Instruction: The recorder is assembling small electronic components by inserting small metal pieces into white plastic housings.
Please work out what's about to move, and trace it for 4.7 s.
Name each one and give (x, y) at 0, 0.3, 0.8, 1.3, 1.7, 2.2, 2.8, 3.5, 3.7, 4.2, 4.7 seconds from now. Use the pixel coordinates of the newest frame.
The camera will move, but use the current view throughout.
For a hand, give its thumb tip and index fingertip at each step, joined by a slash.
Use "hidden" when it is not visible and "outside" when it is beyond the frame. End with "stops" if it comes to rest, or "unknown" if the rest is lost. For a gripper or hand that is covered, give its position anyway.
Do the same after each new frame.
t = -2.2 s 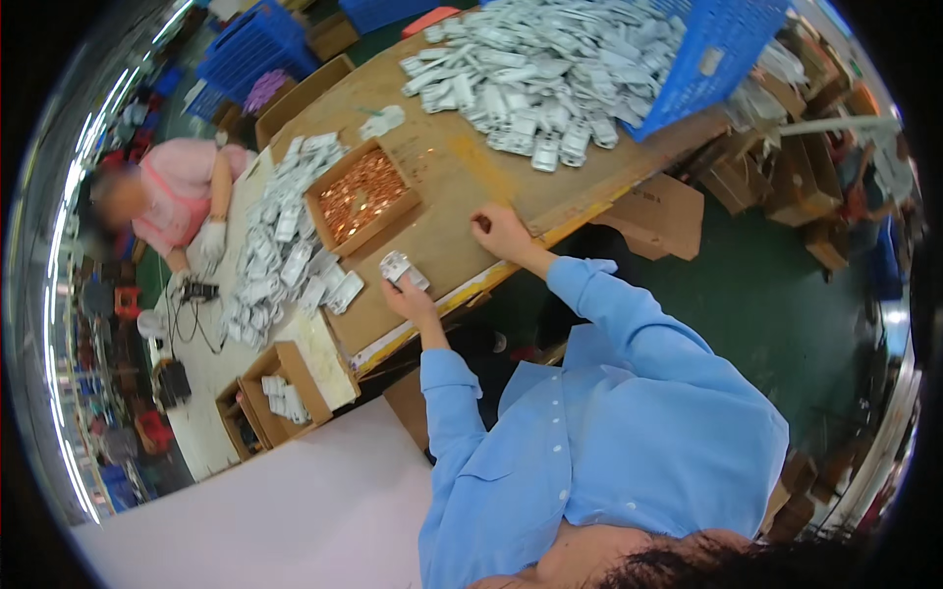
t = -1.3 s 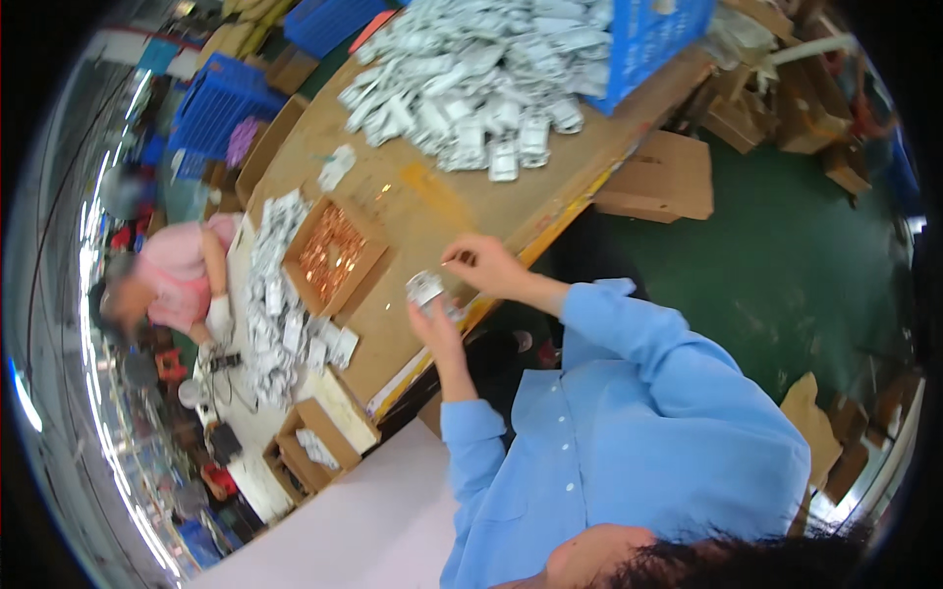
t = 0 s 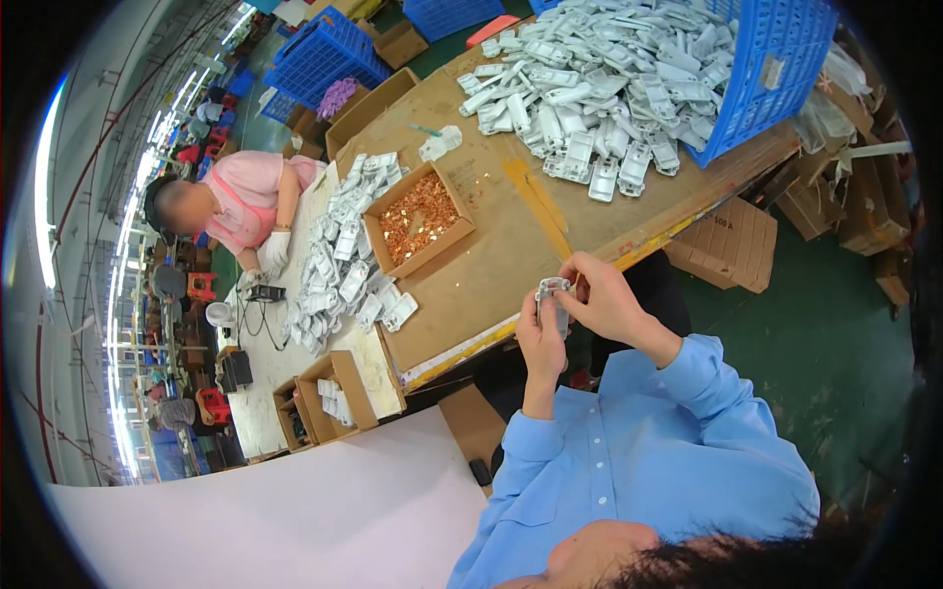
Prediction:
white plastic housing: (553, 302) (551, 301) (553, 305) (549, 306) (548, 307) (461, 307) (322, 307) hidden hidden hidden hidden
white plastic housing: hidden hidden hidden hidden hidden hidden hidden (589, 156) (585, 152) (480, 286) (461, 305)
left hand: (546, 297)/(555, 287) (547, 295)/(555, 287) (550, 301)/(557, 293) (551, 304)/(555, 294) (550, 305)/(553, 296) (466, 321)/(467, 322) (329, 292)/(314, 302) (476, 293)/(469, 289) (479, 290)/(470, 287) (501, 289)/(468, 284) (476, 303)/(464, 299)
right hand: (559, 293)/(568, 280) (556, 290)/(567, 280) (557, 296)/(571, 289) (560, 298)/(569, 287) (555, 301)/(564, 288) (538, 248)/(542, 226) (543, 245)/(546, 228) (591, 177)/(577, 140) (588, 171)/(575, 131) (485, 306)/(484, 267) (414, 218)/(415, 213)

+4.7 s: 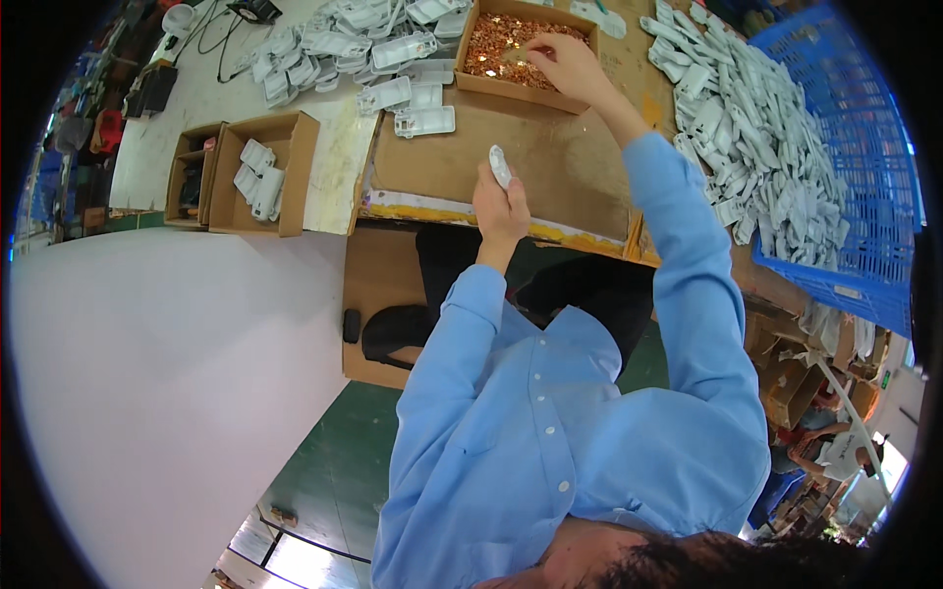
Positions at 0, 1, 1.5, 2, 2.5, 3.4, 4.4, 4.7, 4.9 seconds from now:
white plastic housing: (500, 166) (506, 167) (495, 160) (576, 208) (607, 245) (607, 250) (605, 251) (598, 247) (594, 240)
small copper piece: hidden hidden (556, 138) (609, 203) (618, 235) hidden hidden hidden hidden
left hand: (520, 179)/(505, 163) (519, 176)/(503, 157) (506, 166)/(489, 146) (574, 202)/(579, 187) (606, 243)/(612, 224) (610, 248)/(612, 239) (606, 252)/(611, 238) (602, 249)/(606, 235) (598, 245)/(601, 230)
right hand: (533, 51)/(532, 47) (515, 43)/(520, 40) (559, 146)/(555, 144) (614, 210)/(611, 207) (621, 245)/(624, 241) (621, 250)/(629, 244) (618, 254)/(627, 246) (608, 250)/(618, 242) (601, 242)/(611, 236)

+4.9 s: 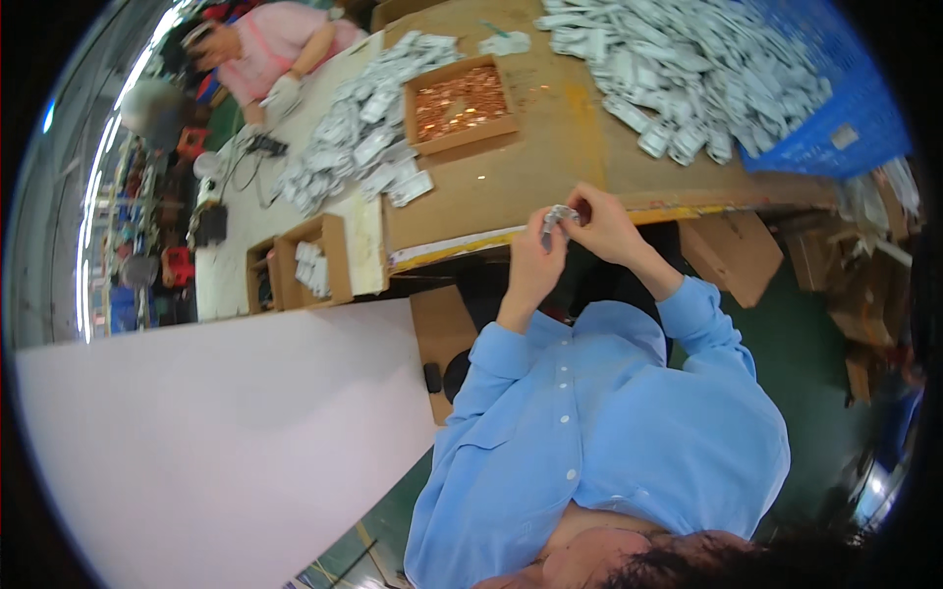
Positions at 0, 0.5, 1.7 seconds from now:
white plastic housing: (557, 222) (473, 207) hidden
left hand: (560, 224)/(558, 211) (470, 219)/(469, 218) (479, 227)/(444, 195)
right hand: (565, 221)/(573, 212) (556, 193)/(560, 163) (570, 182)/(582, 144)

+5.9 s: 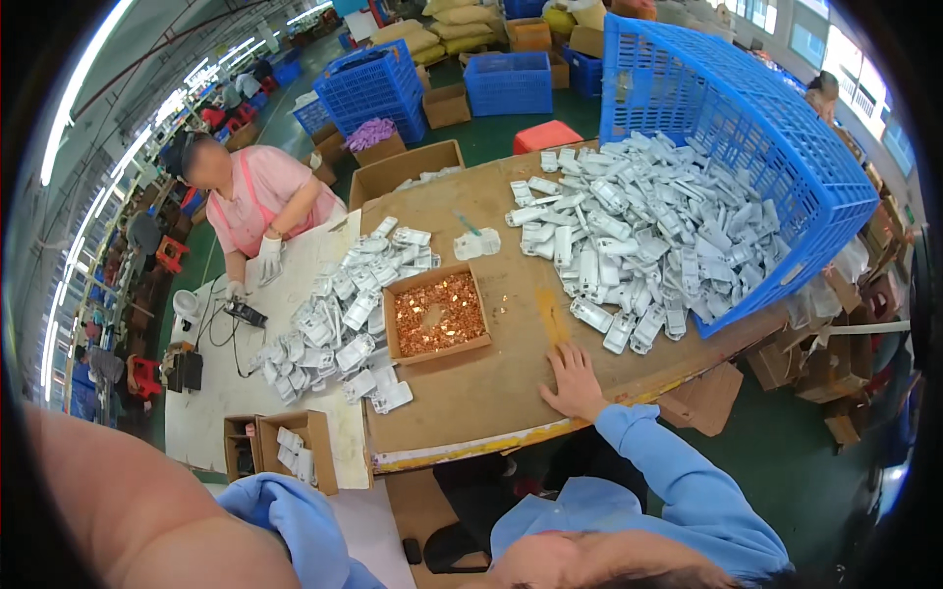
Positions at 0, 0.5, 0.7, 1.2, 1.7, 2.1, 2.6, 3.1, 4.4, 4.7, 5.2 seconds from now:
right hand: (543, 388)/(554, 354) (543, 384)/(555, 353) (543, 387)/(554, 355) (545, 383)/(554, 349) (542, 385)/(552, 350) (538, 385)/(547, 352) (541, 382)/(552, 349) (546, 381)/(554, 349) (502, 402)/(502, 396) (488, 423)/(485, 415) (464, 319)/(465, 315)

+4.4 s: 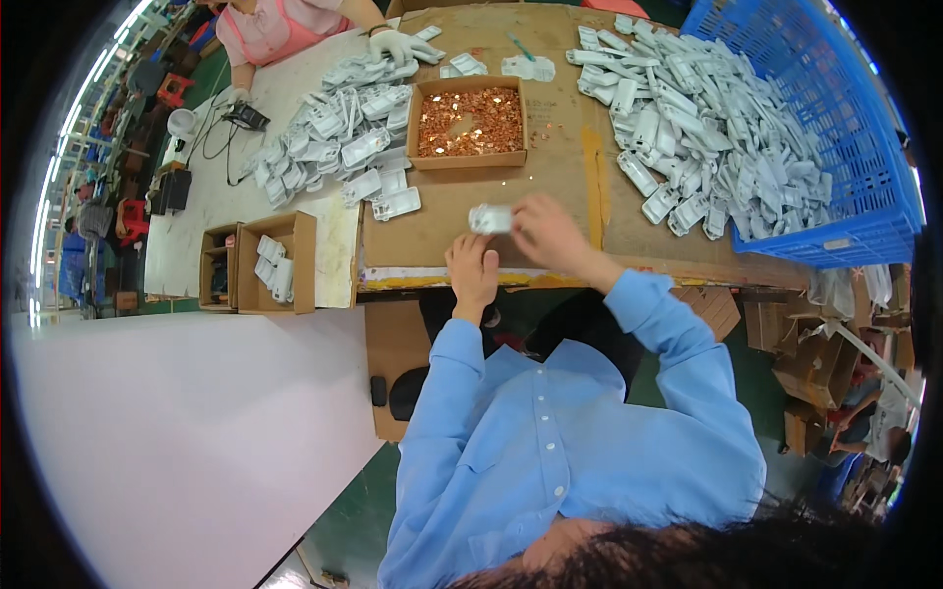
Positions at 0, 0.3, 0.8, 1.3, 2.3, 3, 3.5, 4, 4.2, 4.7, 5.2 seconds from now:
white plastic housing: (494, 219) (480, 239) (493, 241) (492, 240) (484, 241) (575, 323) (580, 313) (599, 299) (592, 296) (590, 304) (587, 297)
small copper piece: hidden hidden hidden hidden (562, 237) (593, 305) (587, 299) hidden hidden hidden hidden
left hand: (501, 249)/(493, 234) (478, 233)/(482, 236) (491, 236)/(484, 243) (492, 235)/(486, 241) (481, 236)/(475, 239) (571, 315)/(579, 300) (579, 321)/(590, 293) (593, 299)/(605, 282) (584, 293)/(595, 277) (585, 300)/(594, 289) (582, 297)/(591, 281)
right hand: (520, 232)/(523, 225) (499, 253)/(498, 243) (494, 139)/(496, 136) (496, 141)/(497, 139) (559, 238)/(559, 237) (600, 313)/(599, 309) (590, 309)/(597, 301) (603, 298)/(616, 286) (602, 296)/(613, 284) (596, 298)/(610, 290) (594, 300)/(604, 287)

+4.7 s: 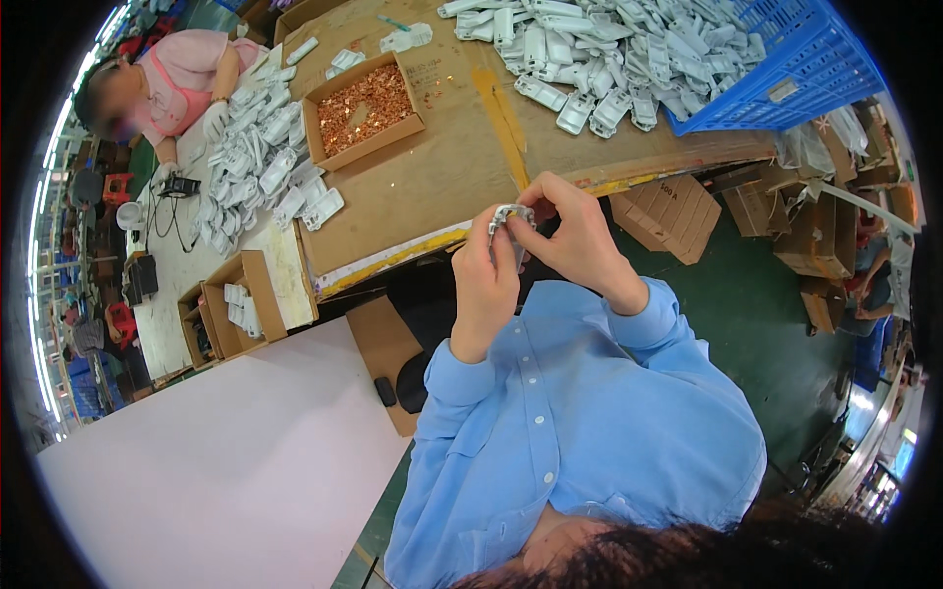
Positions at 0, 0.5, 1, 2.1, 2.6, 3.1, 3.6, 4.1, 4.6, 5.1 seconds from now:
white plastic housing: (511, 228) (508, 223) (504, 227) (488, 227) (384, 202) (211, 201) hidden hidden hidden hidden
white plastic housing: (541, 93) (541, 93) (541, 93) (541, 93) (541, 93) (524, 87) (525, 99) (410, 172) (420, 173) (421, 167)
left hand: (504, 226)/(512, 211) (503, 225)/(509, 206) (506, 229)/(507, 209) (492, 230)/(493, 211) (391, 214)/(392, 214) (217, 186)/(217, 193) (408, 170)/(401, 167) (412, 178)/(423, 183) (407, 170)/(417, 179) (412, 165)/(417, 175)
right hand: (515, 220)/(527, 206) (515, 222)/(522, 206) (512, 221)/(520, 210) (499, 223)/(508, 211) (510, 133)/(521, 104) (516, 118)/(520, 96) (529, 114)/(526, 107) (430, 188)/(427, 177) (376, 97)/(374, 94) (378, 101)/(379, 99)

